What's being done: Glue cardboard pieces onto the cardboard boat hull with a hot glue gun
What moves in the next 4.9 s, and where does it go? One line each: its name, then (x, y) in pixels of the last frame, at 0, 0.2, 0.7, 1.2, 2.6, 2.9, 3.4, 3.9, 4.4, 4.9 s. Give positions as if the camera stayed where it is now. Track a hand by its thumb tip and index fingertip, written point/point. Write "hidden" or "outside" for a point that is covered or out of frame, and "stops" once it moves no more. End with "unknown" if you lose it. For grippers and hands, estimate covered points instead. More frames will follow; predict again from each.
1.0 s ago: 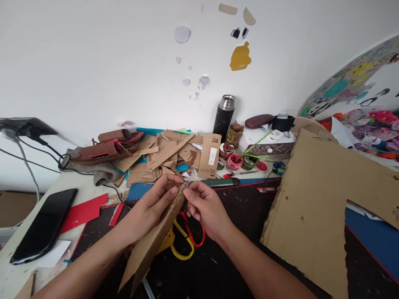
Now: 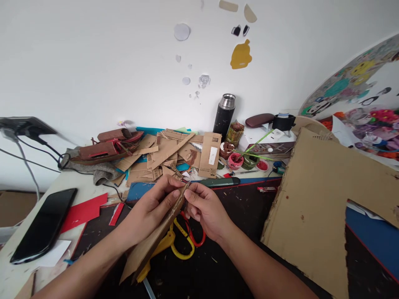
cardboard boat hull: (155, 236) (155, 236) (158, 240) (158, 253) (169, 269) (169, 275) (169, 277) (174, 274) (173, 279) (172, 287)
left hand: (181, 189)/(183, 191) (182, 190)/(184, 192) (183, 193)/(185, 193) (184, 200)/(186, 196) (184, 214)/(187, 205) (184, 218)/(187, 207) (186, 220)/(188, 207) (187, 222)/(187, 204) (189, 224)/(190, 208) (195, 230)/(194, 215)
right hand: (184, 189)/(189, 198) (184, 190)/(189, 198) (188, 189)/(191, 199) (190, 192)/(193, 201) (196, 203)/(195, 208) (196, 208)/(195, 209) (197, 211)/(195, 209) (197, 212)/(196, 210) (201, 214)/(197, 211) (203, 210)/(193, 205)

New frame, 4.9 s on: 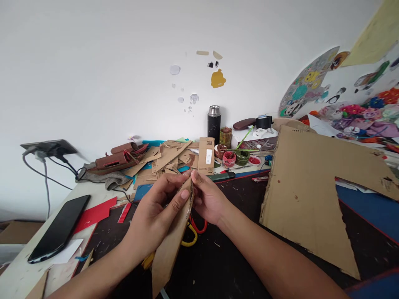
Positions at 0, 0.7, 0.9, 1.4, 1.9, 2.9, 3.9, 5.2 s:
cardboard boat hull: (174, 235) (164, 232) (162, 234) (157, 230) (157, 218) (161, 218) (158, 216) (152, 226)
left hand: (190, 189)/(190, 183) (186, 180)/(186, 172) (186, 177)/(187, 174) (187, 185)/(190, 178) (184, 190)/(186, 182) (182, 189)/(188, 182) (183, 184)/(187, 180) (180, 185)/(186, 184)
right hand: (193, 170)/(190, 182) (189, 169)/(186, 180) (186, 170)/(188, 181) (188, 168)/(191, 180) (186, 171)/(188, 179) (189, 167)/(184, 178) (179, 178)/(183, 177) (178, 179)/(182, 174)

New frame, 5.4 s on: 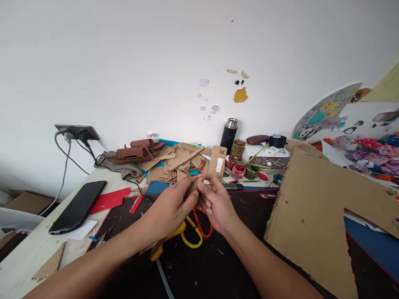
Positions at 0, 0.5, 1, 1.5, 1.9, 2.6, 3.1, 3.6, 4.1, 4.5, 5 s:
cardboard boat hull: (170, 220) (172, 220) (170, 227) (168, 220) (162, 213) (161, 210) (163, 215) (161, 220) (164, 222) (170, 220) (183, 206)
left hand: (199, 190)/(204, 182) (199, 192)/(205, 186) (201, 190)/(207, 188) (206, 191)/(203, 195) (199, 183)/(196, 197) (192, 175)/(198, 193) (195, 178)/(202, 197) (196, 179)/(202, 196) (196, 178)/(201, 197) (201, 185)/(202, 186) (187, 167)/(190, 169)
right hand: (198, 181)/(200, 179) (200, 181)/(200, 180) (205, 176)/(204, 184) (206, 173)/(207, 184) (213, 168)/(212, 180) (206, 171)/(200, 175) (204, 174)/(201, 180) (202, 175)/(203, 183) (202, 175)/(202, 183) (204, 173)/(199, 181) (194, 180)/(187, 189)

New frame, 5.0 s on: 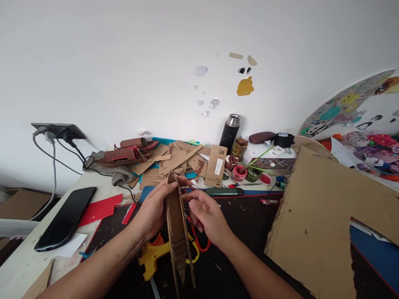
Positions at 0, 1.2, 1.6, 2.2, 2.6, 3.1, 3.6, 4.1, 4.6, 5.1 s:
cardboard boat hull: (177, 228) (176, 230) (182, 225) (146, 193) (147, 197) (96, 193) (117, 206) (147, 223) (151, 223) (151, 228)
yellow hot glue gun: (152, 256) (152, 256) (152, 256) (148, 257) (146, 256) (158, 228) (202, 190) (208, 189) stops
left hand: (181, 182)/(185, 180) (184, 186)/(188, 181) (183, 183)/(196, 187) (132, 145)/(155, 155) (134, 147)/(157, 157) (44, 132)/(101, 143) (121, 151)/(147, 163) (169, 172)/(175, 191) (172, 175)/(179, 192) (173, 176)/(181, 194)
right hand: (189, 199)/(182, 202) (178, 209)/(176, 213) (183, 203)/(179, 211) (155, 257)/(160, 242) (155, 263)/(155, 245) (161, 233)/(164, 222) (205, 187)/(194, 194) (204, 190)/(194, 202) (203, 191)/(196, 206) (203, 189)/(200, 211)

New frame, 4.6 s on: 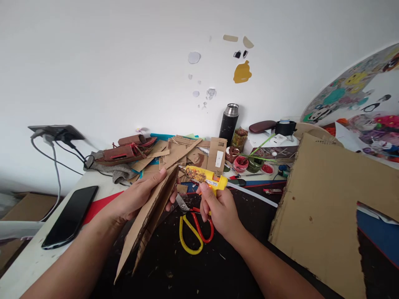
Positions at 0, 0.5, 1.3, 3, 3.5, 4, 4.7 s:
cardboard boat hull: (152, 216) (152, 221) (150, 222) hidden (155, 214) (91, 188) (127, 196)
yellow hot glue gun: (208, 180) (208, 179) (209, 178) (210, 178) (207, 179) (162, 236) (156, 256)
right hand: (202, 181)/(197, 198) (203, 180)/(201, 203) (203, 180)/(205, 208) (203, 179)/(202, 203) (200, 179)/(197, 198) (168, 245)/(167, 232) (163, 267)/(164, 245)

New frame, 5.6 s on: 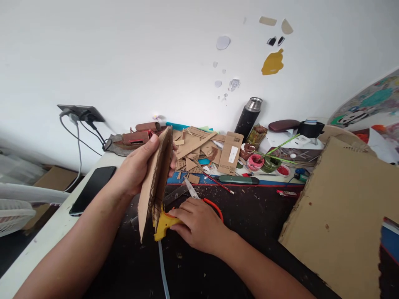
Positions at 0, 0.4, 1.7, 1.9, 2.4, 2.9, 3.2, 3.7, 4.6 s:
cardboard boat hull: (156, 182) hidden (172, 206) (169, 209) (189, 214) (187, 220) stops
yellow hot glue gun: (163, 224) (174, 225) stops
right hand: (169, 227)/(169, 215) (205, 180)/(200, 187) (206, 182)/(205, 186) (209, 179)/(205, 182) (198, 188)/(192, 195) (191, 197)/(194, 215) (191, 199)/(194, 216) (188, 200)/(193, 217) (187, 200)/(191, 216)

